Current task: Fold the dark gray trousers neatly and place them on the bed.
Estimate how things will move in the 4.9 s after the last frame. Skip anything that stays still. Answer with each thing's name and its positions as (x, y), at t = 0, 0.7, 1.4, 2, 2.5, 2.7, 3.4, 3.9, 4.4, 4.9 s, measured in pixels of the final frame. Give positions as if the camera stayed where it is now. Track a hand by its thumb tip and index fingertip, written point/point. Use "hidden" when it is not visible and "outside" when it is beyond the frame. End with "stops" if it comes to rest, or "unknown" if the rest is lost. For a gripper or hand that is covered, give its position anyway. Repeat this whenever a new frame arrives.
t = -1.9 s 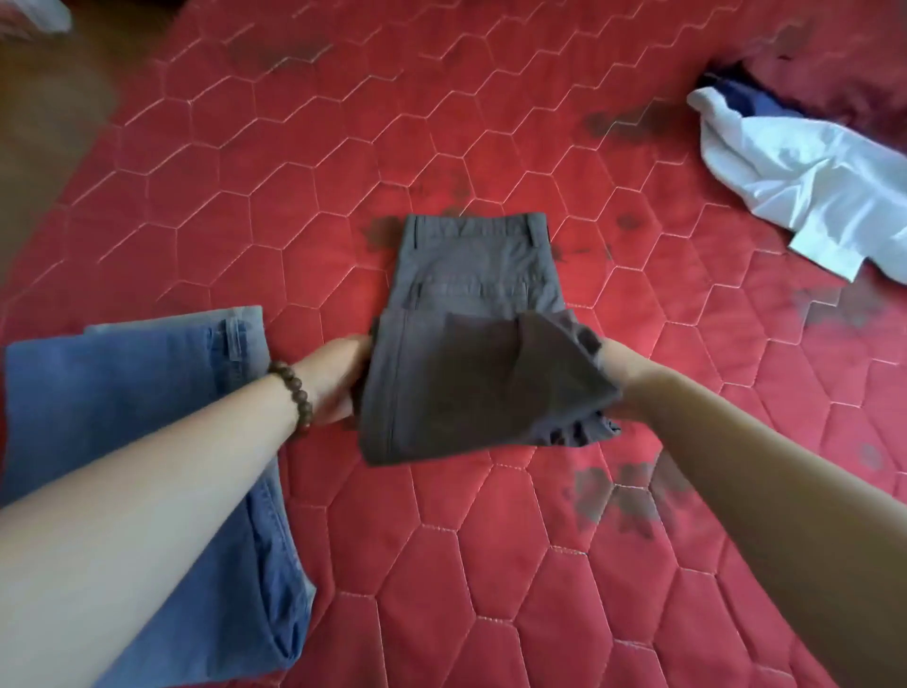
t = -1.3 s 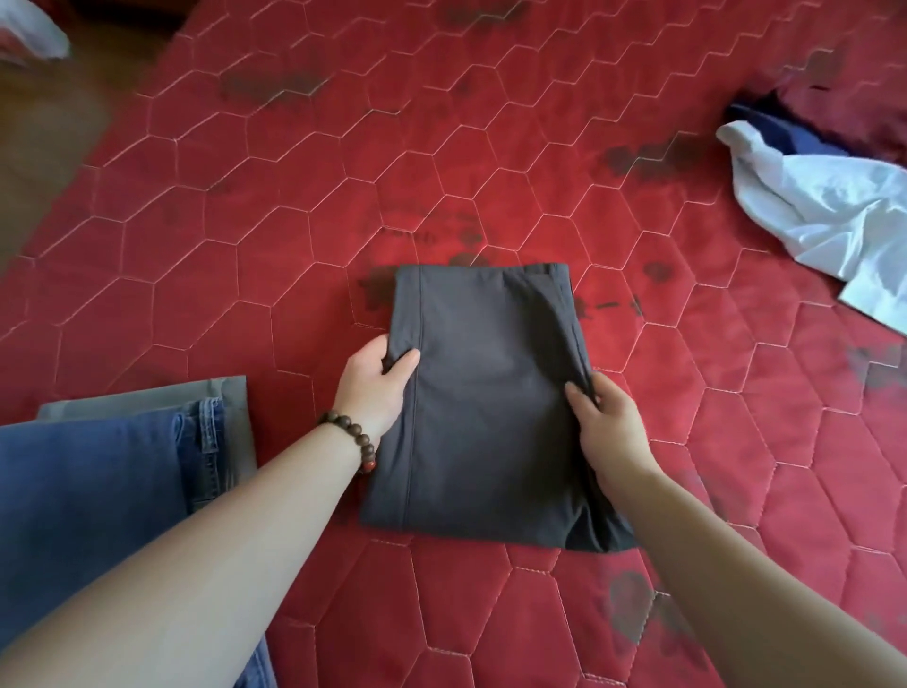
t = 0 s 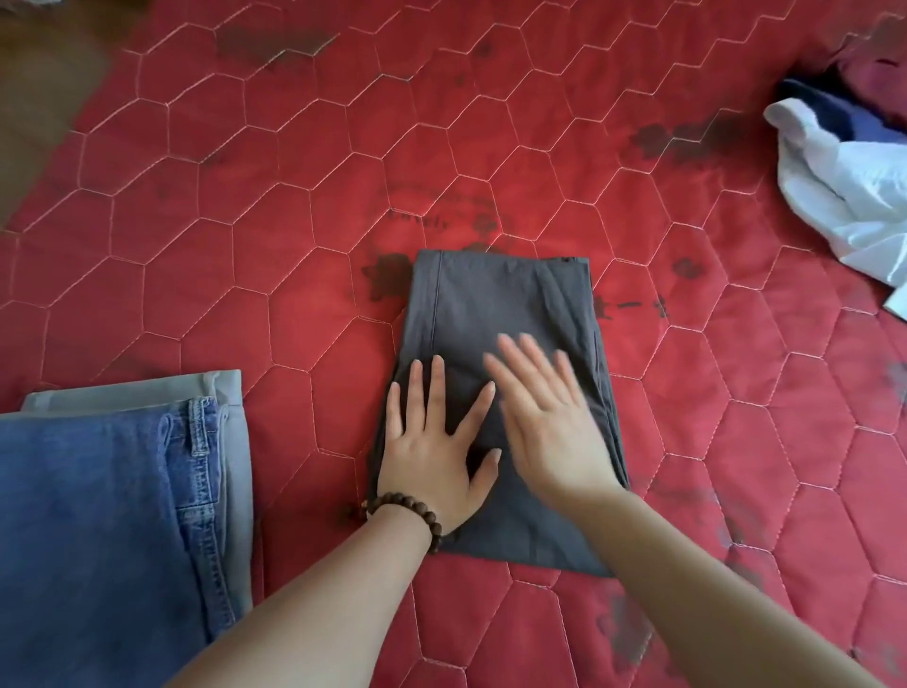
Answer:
dark gray trousers: (496, 409) (496, 409) (496, 409) (496, 409) (496, 409) (498, 418) (246, 687) (71, 665) (88, 627) (77, 654)
left hand: (489, 449)/(478, 389) (491, 453)/(476, 393) (491, 450)/(479, 381) (489, 449)/(482, 382) (428, 415)/(409, 357) (432, 435)/(431, 385) outside/(146, 612) outside outside outside
right hand: (506, 401)/(492, 353) (488, 383)/(477, 336) (517, 270)/(532, 233) (512, 492)/(521, 431) (581, 459)/(608, 400) (562, 454)/(588, 381) outside/(338, 606) outside/(177, 637) (182, 687)/(221, 591) outside

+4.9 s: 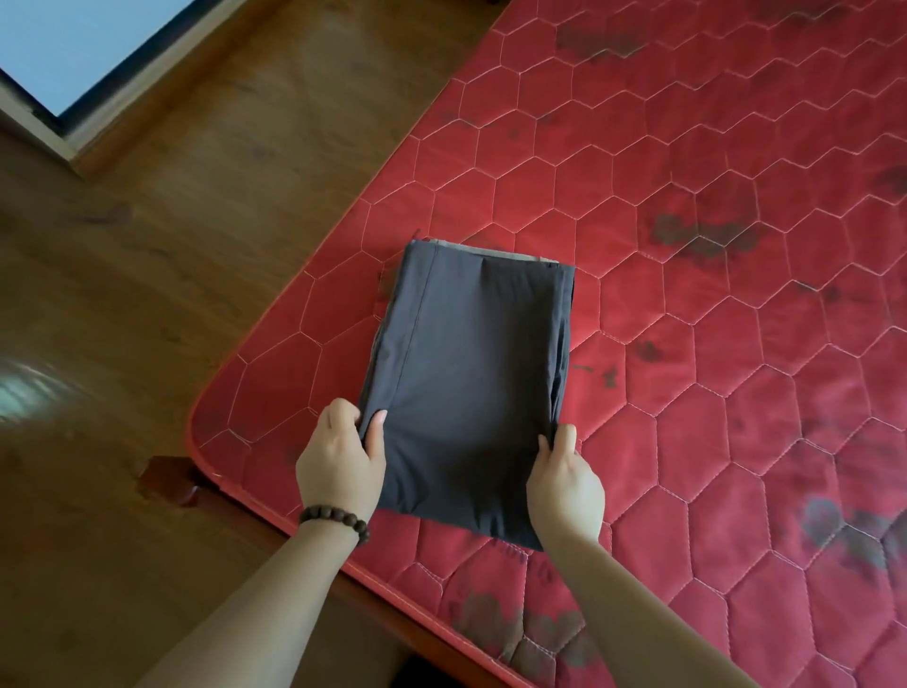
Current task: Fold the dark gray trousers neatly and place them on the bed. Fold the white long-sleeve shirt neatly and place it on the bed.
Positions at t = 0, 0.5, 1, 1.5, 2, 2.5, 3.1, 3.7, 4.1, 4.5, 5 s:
dark gray trousers: (471, 390) (474, 394) (474, 394) (473, 371) (486, 342) (493, 356) stops
left hand: (383, 414)/(361, 432) (412, 381)/(386, 345) (475, 330)/(470, 278) (454, 275)/(415, 245) (458, 255)/(424, 232) (488, 293)/(484, 257) (478, 416)/(485, 378) (443, 414)/(436, 358) (569, 427)/(532, 343) outside unknown
right hand: (548, 437)/(556, 447) (519, 386)/(540, 348) (489, 322)/(502, 278) (513, 292)/(544, 253) (517, 263)/(543, 234) (491, 308)/(493, 273) (484, 409)/(482, 366) (534, 422)/(551, 376) (859, 503)/(901, 436) outside unknown

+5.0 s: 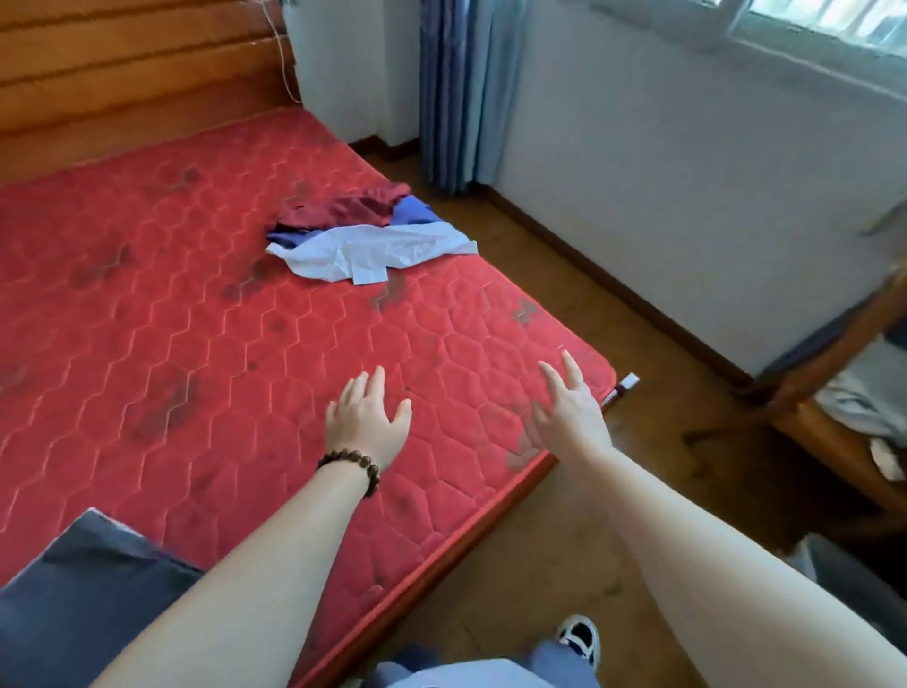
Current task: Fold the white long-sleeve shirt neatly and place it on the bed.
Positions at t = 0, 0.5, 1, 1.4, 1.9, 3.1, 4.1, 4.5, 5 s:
white long-sleeve shirt: (366, 251) (366, 251) (366, 251) (366, 251) (366, 251) (366, 251) (376, 276) (366, 253) (357, 160)
left hand: (404, 397)/(375, 365) (642, 328)/(611, 298) (641, 262)/(613, 244) (609, 207)/(580, 197) (565, 174)/(538, 175) (409, 180)/(389, 191) (316, 266)/(298, 277) (308, 237)/(313, 242) (303, 147)/(316, 142)
right hand: (538, 404)/(542, 362) (743, 347)/(746, 318) (712, 252)/(708, 232) (668, 184)/(655, 170) (595, 146)/(578, 140) (413, 145)/(395, 147) (304, 253)/(295, 255) (303, 212)/(308, 211) (294, 83)/(299, 86)

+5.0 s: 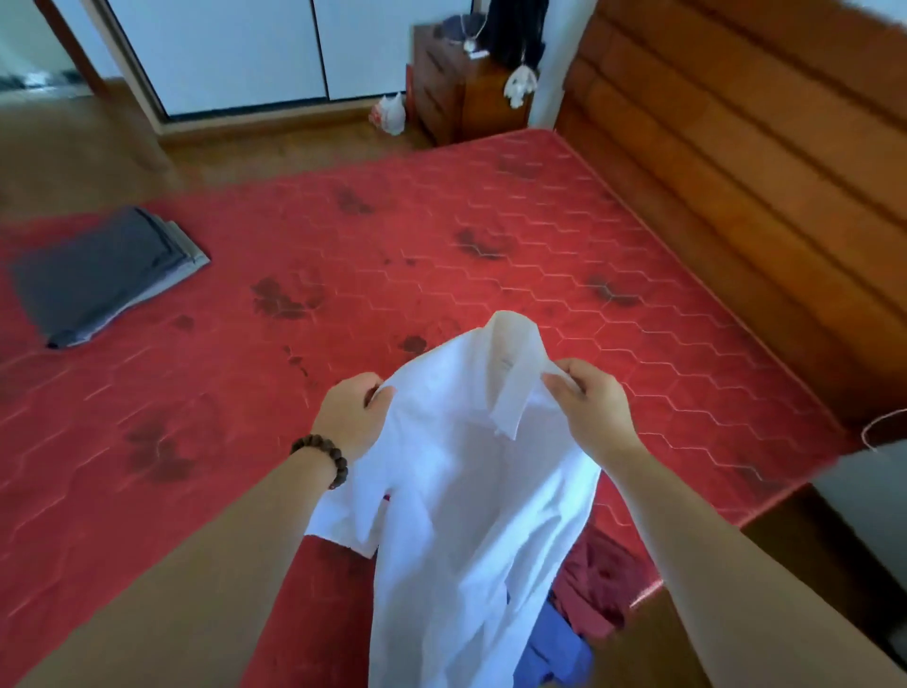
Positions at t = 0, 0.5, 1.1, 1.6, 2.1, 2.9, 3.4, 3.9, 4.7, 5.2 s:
white long-sleeve shirt: (468, 504) (585, 481) outside outside outside outside (789, 653) outside outside outside
left hand: (383, 388)/(371, 407) (562, 348)/(534, 256) outside unknown
right hand: (548, 376)/(544, 386) (731, 241)/(714, 257) outside unknown

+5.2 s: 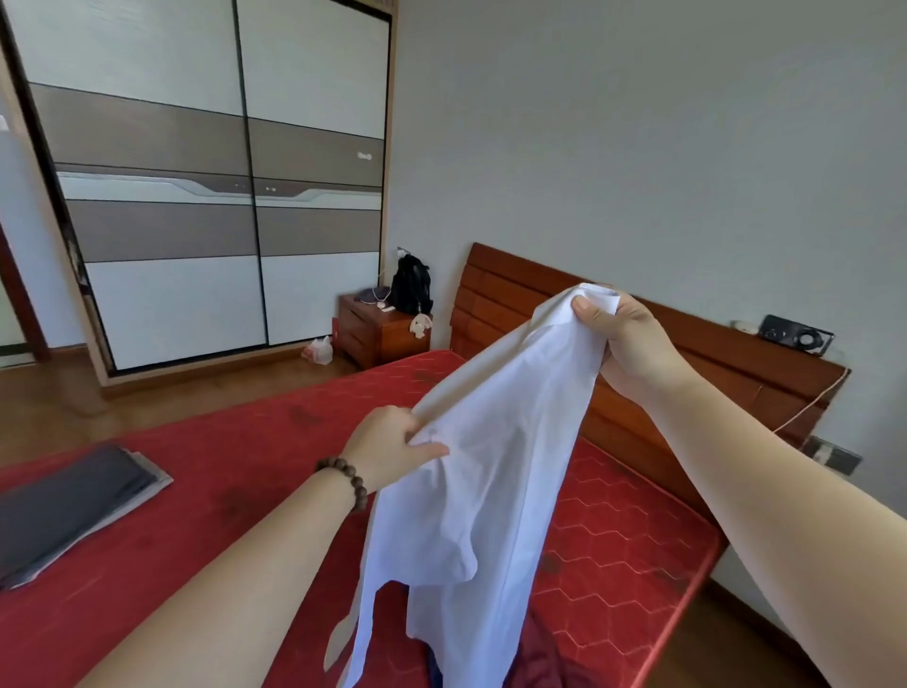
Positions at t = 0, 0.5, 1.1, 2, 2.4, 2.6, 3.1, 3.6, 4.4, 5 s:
white long-sleeve shirt: (489, 496) (477, 587) outside outside outside outside outside outside stops
left hand: (445, 449)/(400, 449) (374, 639)/(306, 660) outside outside outside outside (222, 669)/outside (224, 634)/(218, 623) outside/(252, 664) outside
right hand: (565, 299)/(543, 315) (610, 402)/(580, 409) outside/(581, 630) (320, 564)/(322, 560) (301, 555)/(305, 551) (304, 594)/(325, 576) (299, 604)/(306, 605) (263, 594)/(264, 577) outside/(255, 665) outside

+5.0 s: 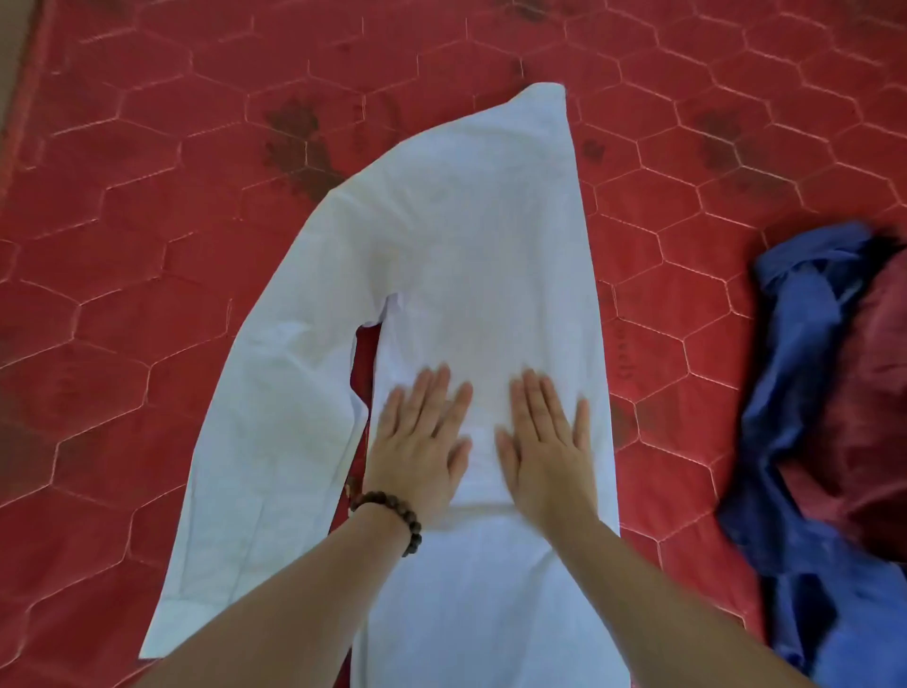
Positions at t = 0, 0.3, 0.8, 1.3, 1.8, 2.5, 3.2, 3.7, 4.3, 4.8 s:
white long-sleeve shirt: (461, 362) (461, 362) (461, 362) (488, 357) (497, 334) (446, 289) (428, 275) (417, 281) (410, 276) (394, 294)
left hand: (463, 433)/(459, 378) (475, 487)/(463, 425) (405, 596)/(382, 525) (234, 573)/(232, 501) (76, 521)/(80, 440) outside/(1, 294) (192, 276)/(156, 230) (209, 221)/(189, 249) (201, 230)/(172, 263) (166, 277)/(118, 323)
right hand: (507, 429)/(520, 384) (490, 500)/(504, 445) (572, 620)/(595, 556) (359, 488)/(308, 439) (271, 393)/(228, 351) (240, 324)/(182, 270) (328, 265)/(342, 214) (357, 174)/(338, 135) (358, 157)/(377, 138) (351, 214)/(369, 173)

